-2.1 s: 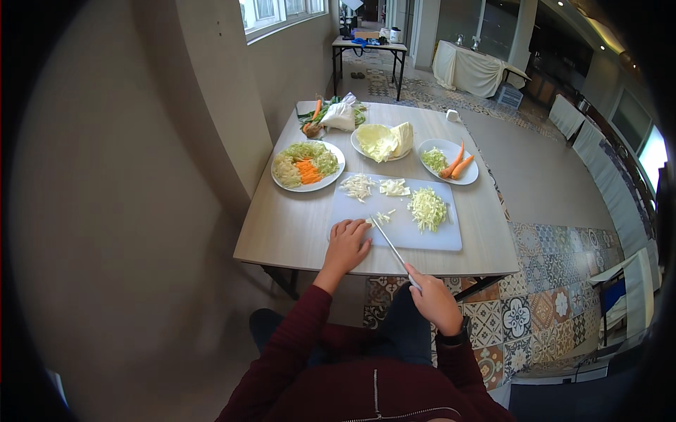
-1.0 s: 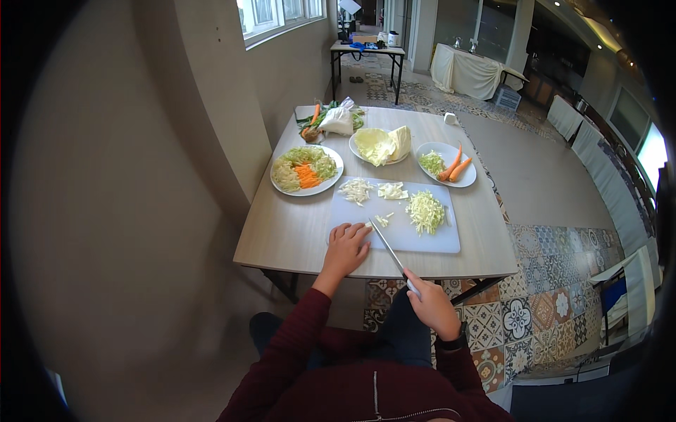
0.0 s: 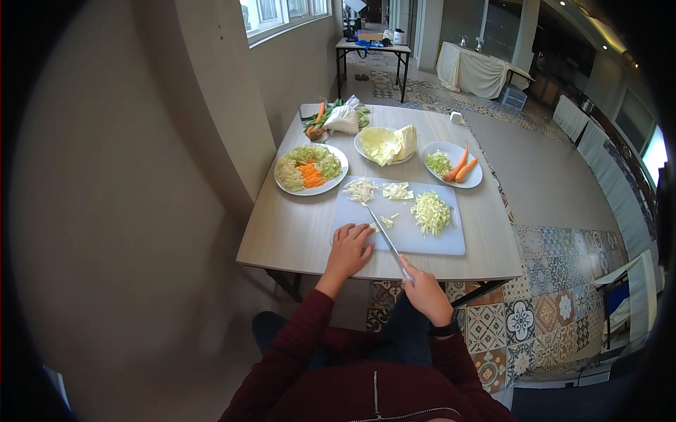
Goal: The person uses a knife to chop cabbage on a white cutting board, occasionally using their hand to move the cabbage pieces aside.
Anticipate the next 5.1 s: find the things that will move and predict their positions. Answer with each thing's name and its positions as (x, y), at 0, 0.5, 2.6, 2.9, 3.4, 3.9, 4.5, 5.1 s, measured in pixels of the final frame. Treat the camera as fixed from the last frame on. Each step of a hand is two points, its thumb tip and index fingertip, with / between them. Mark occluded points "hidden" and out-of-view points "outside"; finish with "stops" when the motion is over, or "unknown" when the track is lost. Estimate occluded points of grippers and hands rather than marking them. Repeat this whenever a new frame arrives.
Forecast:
white-handled kitchen knife: (390, 245) (400, 258) (399, 259) (401, 263) (389, 244) (400, 258) (398, 254) (393, 254)
right hand: (407, 281)/(402, 256) (417, 297)/(413, 272) (415, 298)/(413, 273) (417, 301)/(415, 277) (406, 280)/(402, 257) (418, 294)/(413, 270) (413, 289)/(411, 264) (410, 293)/(407, 268)

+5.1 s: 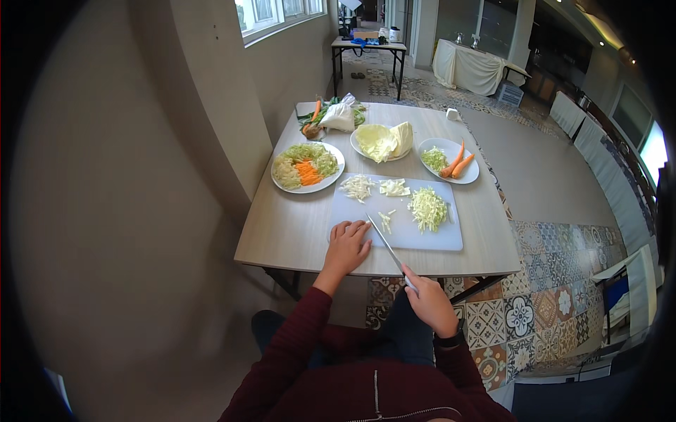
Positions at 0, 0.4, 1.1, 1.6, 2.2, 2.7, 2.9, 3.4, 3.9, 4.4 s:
white-handled kitchen knife: (391, 251) (386, 246) (395, 257) (392, 249) (386, 254) (387, 246) (405, 241) (396, 250) (417, 241) (405, 257)
small bunch of cabbage slivers: (387, 220) (387, 220) (387, 220) (387, 220) (387, 220) (387, 220) (387, 220) (387, 220) (412, 216) hidden
left hand: (368, 242)/(368, 224) (368, 243)/(369, 224) (369, 242)/(368, 224) (367, 243)/(368, 225) (366, 244)/(367, 226) (366, 243)/(365, 225) (376, 242)/(375, 223) (361, 223)/(364, 213) (359, 227)/(360, 224) (360, 229)/(362, 225)
right hand: (408, 289)/(404, 264) (400, 284)/(398, 259) (412, 294)/(409, 270) (405, 288)/(404, 263) (399, 295)/(399, 271) (402, 280)/(398, 256) (416, 279)/(414, 253) (411, 292)/(407, 267) (422, 282)/(424, 259) (420, 298)/(415, 275)

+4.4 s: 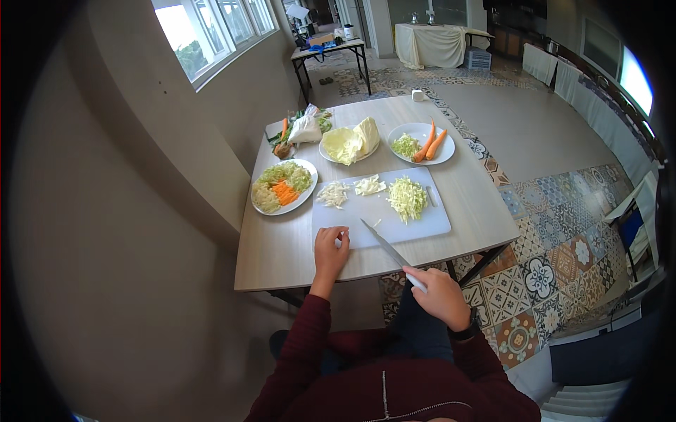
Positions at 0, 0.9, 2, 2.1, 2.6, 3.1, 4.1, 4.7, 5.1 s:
white-handled kitchen knife: (392, 252) (447, 197) (457, 198) stops
pale cabbage stem strip: hidden (360, 189) (358, 176) (359, 178) (362, 184) (361, 179) (347, 172) (348, 213) (344, 231)
left hand: (345, 234)/(346, 230) (362, 198)/(362, 193) (358, 177)/(354, 179) (359, 179)/(355, 181) (364, 188)/(361, 181) (357, 178)/(357, 173) (350, 172)/(346, 165) (357, 231)/(355, 208) (346, 241)/(337, 224)
right hand: (416, 289)/(406, 268) (456, 220)/(454, 219) (458, 224)/(460, 223) (458, 226)/(461, 225) (460, 225)/(462, 224) (462, 228)/(465, 226) (457, 221)/(458, 218) (455, 216)/(456, 214) (462, 217)/(457, 212)

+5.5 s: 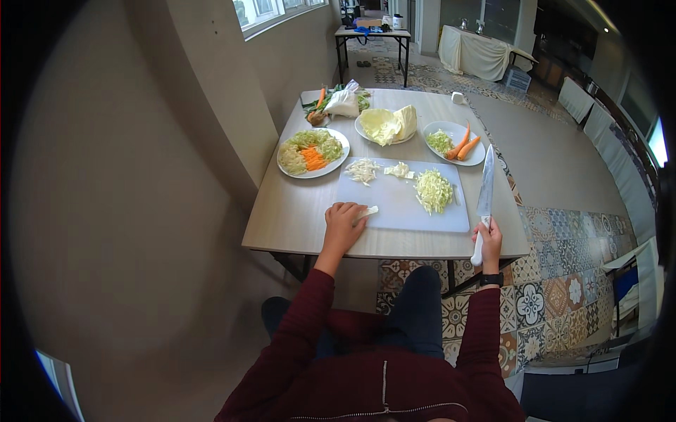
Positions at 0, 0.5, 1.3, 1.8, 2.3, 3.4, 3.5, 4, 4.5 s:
white-handled kitchen knife: (485, 205) (415, 231) (404, 236) (397, 225) (406, 238) (404, 242) (403, 240) (395, 222) (403, 238)
right hand: (480, 224)/(478, 217) (430, 271)/(435, 242) (422, 279)/(423, 251) (413, 264)/(413, 243) (420, 280)/(420, 255) (418, 284)/(419, 257) (417, 281)/(418, 254) (415, 261)/(411, 239) (419, 279)/(418, 255)

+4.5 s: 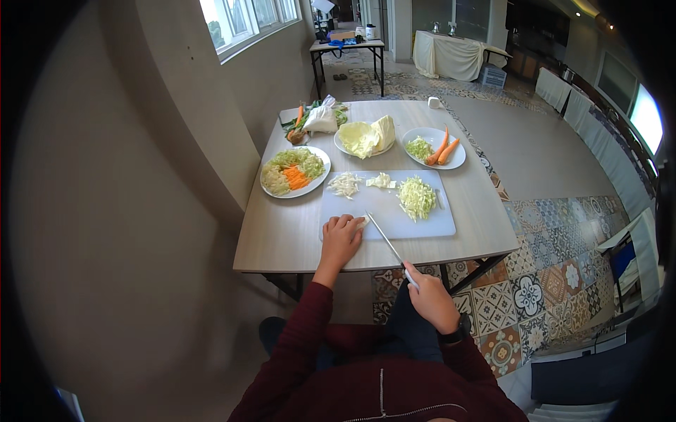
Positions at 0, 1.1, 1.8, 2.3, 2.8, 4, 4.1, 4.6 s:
white-handled kitchen knife: (392, 248) (386, 240) (387, 240) (380, 234) (395, 251) (393, 248) stops
right hand: (411, 287)/(408, 262) (405, 275)/(402, 250) (410, 276)/(404, 253) (404, 271)/(398, 248) (418, 284)/(411, 261) (411, 285)/(408, 260) stops

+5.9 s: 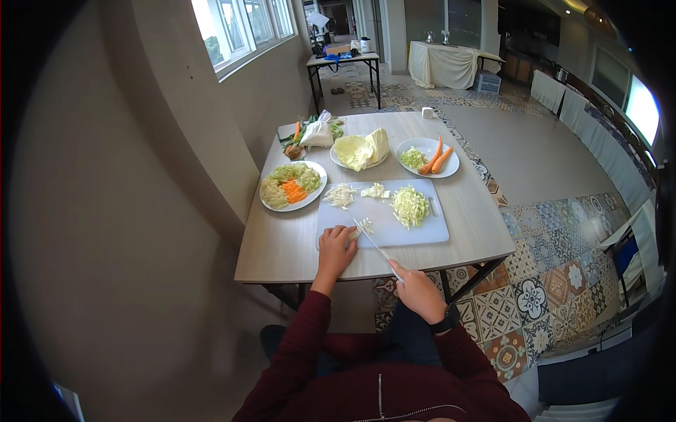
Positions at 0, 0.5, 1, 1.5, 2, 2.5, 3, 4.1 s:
right hand: (401, 283)/(392, 260) (407, 288)/(399, 266) (408, 285)/(401, 262) (405, 287)/(399, 264) (406, 283)/(399, 260) (397, 277)/(391, 255) (403, 286)/(405, 270) (401, 284)/(408, 279)

